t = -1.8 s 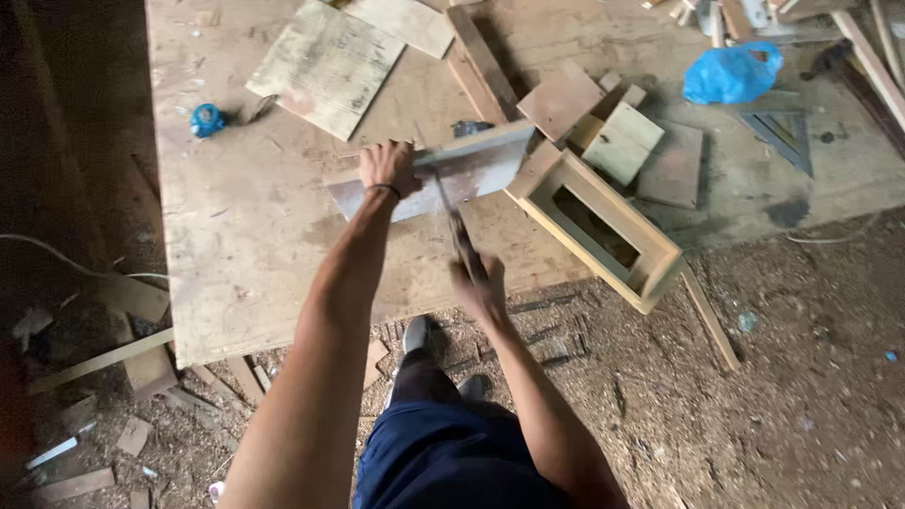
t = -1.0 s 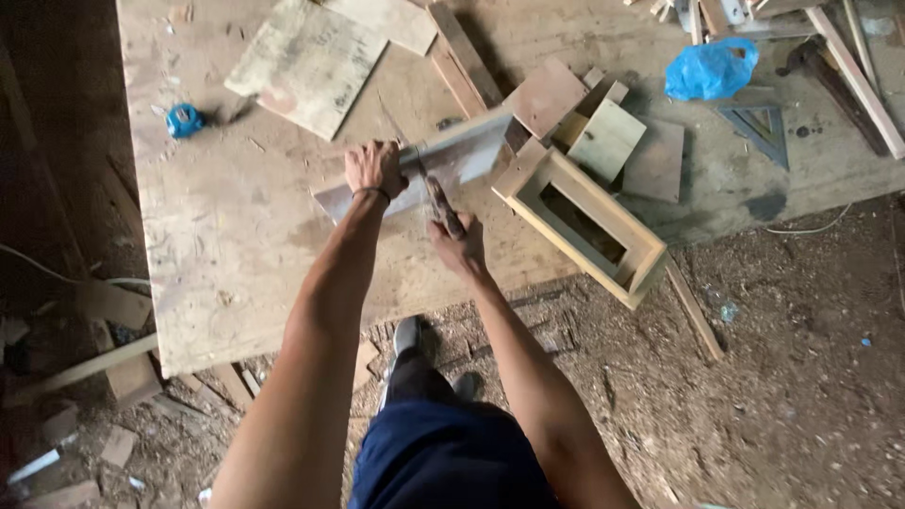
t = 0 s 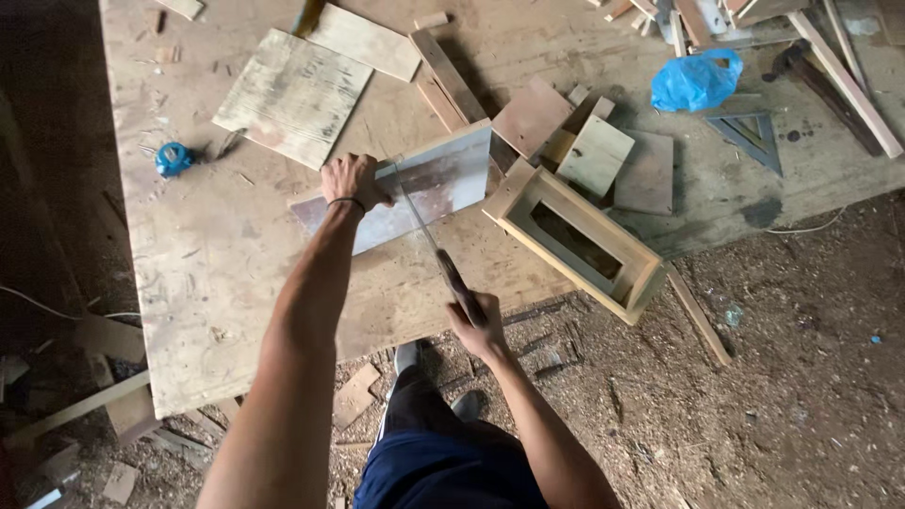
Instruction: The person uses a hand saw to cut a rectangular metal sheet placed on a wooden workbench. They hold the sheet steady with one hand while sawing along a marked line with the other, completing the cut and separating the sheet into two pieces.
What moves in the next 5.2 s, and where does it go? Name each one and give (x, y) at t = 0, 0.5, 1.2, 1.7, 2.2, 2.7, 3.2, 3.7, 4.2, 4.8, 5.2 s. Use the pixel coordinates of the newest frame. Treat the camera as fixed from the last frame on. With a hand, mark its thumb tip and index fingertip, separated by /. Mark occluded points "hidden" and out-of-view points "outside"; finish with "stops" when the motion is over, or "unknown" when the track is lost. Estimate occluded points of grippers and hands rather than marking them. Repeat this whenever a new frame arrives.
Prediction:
hand saw with wooden handle: (431, 240) (416, 196) (409, 208) (438, 261) (410, 216) (433, 246) (412, 208) (418, 211) (430, 246) (418, 211) (426, 238)
gray-white rectangular board with brown stains: (397, 188) (409, 189) (402, 199) (401, 196) (395, 197) (403, 207) (408, 210) (413, 209) (414, 209) (411, 205) (400, 196)
left hand: (390, 206)/(372, 177) (399, 205)/(385, 178) (396, 215)/(384, 180) (395, 211)/(380, 179) (391, 211)/(373, 177) (400, 221)/(384, 182) (403, 225)/(386, 190) (406, 220)/(391, 186) (407, 222)/(393, 184) (401, 217)/(391, 183) (395, 208)/(383, 169)
right hand: (447, 302)/(451, 309) (419, 244)/(433, 260) (412, 251)/(422, 267) (445, 313)/(456, 327) (425, 266)/(430, 275) (450, 302)/(459, 318) (421, 249)/(431, 265) (422, 261)/(427, 273) (436, 299)/(444, 313) (422, 259)/(428, 261) (438, 294)/(450, 309)

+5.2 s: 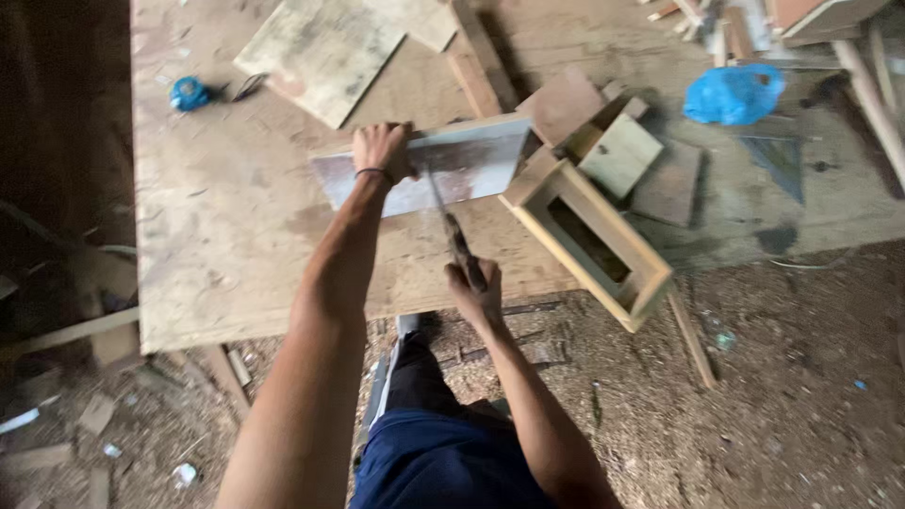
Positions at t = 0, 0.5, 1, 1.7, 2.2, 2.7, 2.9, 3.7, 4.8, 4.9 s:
hand saw with wooden handle: (445, 212) (441, 176) (445, 174) (446, 180) (449, 175) (451, 178) (450, 184) (464, 226) (449, 189) (450, 184)
gray-white rectangular board with brown stains: (423, 167) (434, 173) (439, 173) (441, 179) (443, 175) (445, 176) (444, 175) stops
left hand: (416, 179)/(409, 137) (425, 184)/(417, 154) (427, 184)/(421, 147) (428, 189)/(427, 153) (429, 188)/(426, 155) (426, 181)/(428, 152) (432, 174)/(430, 152) (430, 177)/(423, 141) (426, 183)/(419, 149) (425, 182)/(420, 149)
right hand: (451, 271)/(460, 288) (441, 226)/(445, 242) (440, 215)/(444, 228) (449, 226)/(456, 246) (449, 208)/(456, 221) (452, 216)/(458, 228) (454, 231)/(457, 239) (473, 272)/(474, 289) (450, 227)/(456, 248) (450, 219)/(456, 240)

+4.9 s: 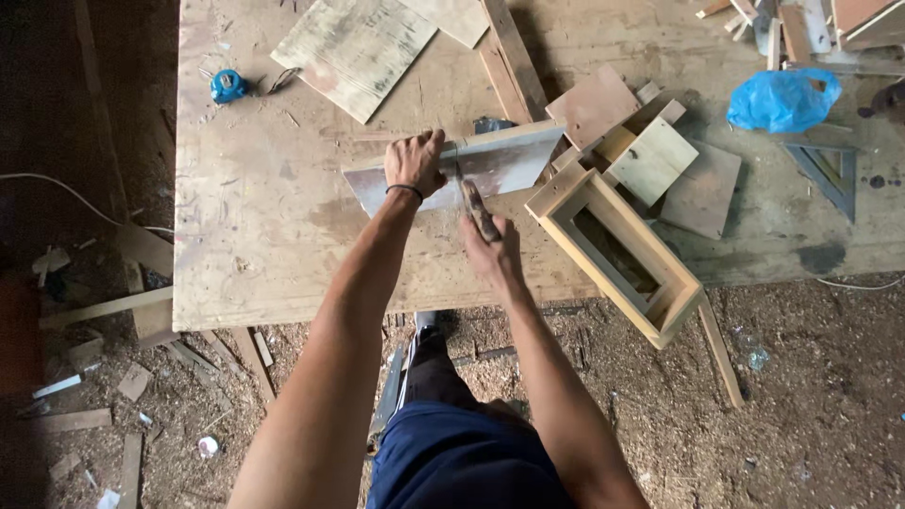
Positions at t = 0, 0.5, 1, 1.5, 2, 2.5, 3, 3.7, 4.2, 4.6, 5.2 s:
hand saw with wooden handle: (465, 182) (470, 159) (484, 213) (468, 169) (459, 161) (465, 157) (471, 169) (485, 211) (474, 187) (464, 161) (465, 161)
left hand: (440, 177)/(437, 143) (437, 165)/(441, 132) (451, 164)/(445, 127) (446, 162)/(441, 123) (442, 168)/(437, 132) stops
right hand: (464, 218)/(469, 239) (475, 181)/(480, 202) (486, 260)/(490, 279) (477, 211)/(480, 232) (461, 193)/(470, 210) (464, 196)/(469, 213) (472, 222)/(471, 223) (495, 251)/(499, 270) (480, 228)/(482, 245) (459, 200)/(464, 218) (460, 202)/(471, 222)

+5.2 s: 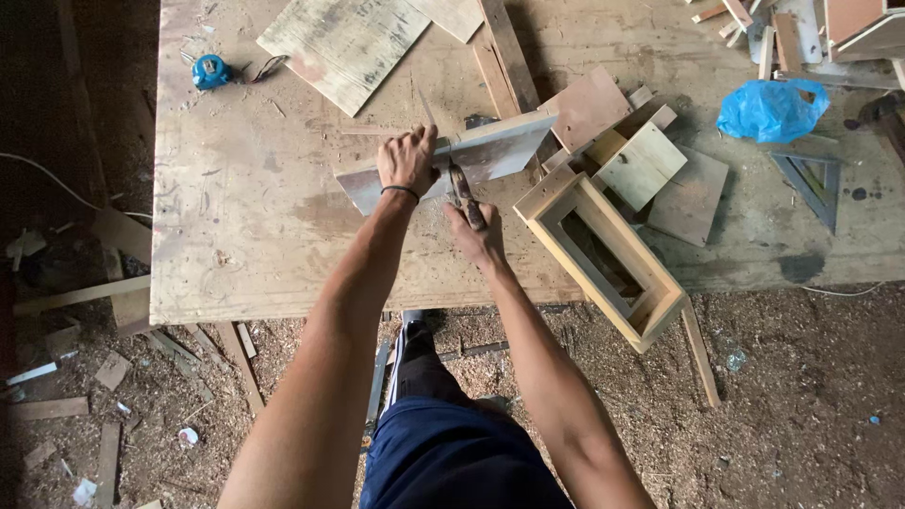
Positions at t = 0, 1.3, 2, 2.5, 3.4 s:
hand saw with wooden handle: (452, 165) (474, 225) (456, 168) (474, 215) (461, 169)
left hand: (437, 173)/(426, 136) (436, 168)/(431, 129) (428, 168)/(431, 137) (441, 162)/(432, 121) (439, 161)/(428, 118)
right hand: (446, 207)/(457, 228) (476, 281)/(485, 294) (457, 208)/(463, 224) (475, 272)/(482, 282) (469, 222)/(477, 233)

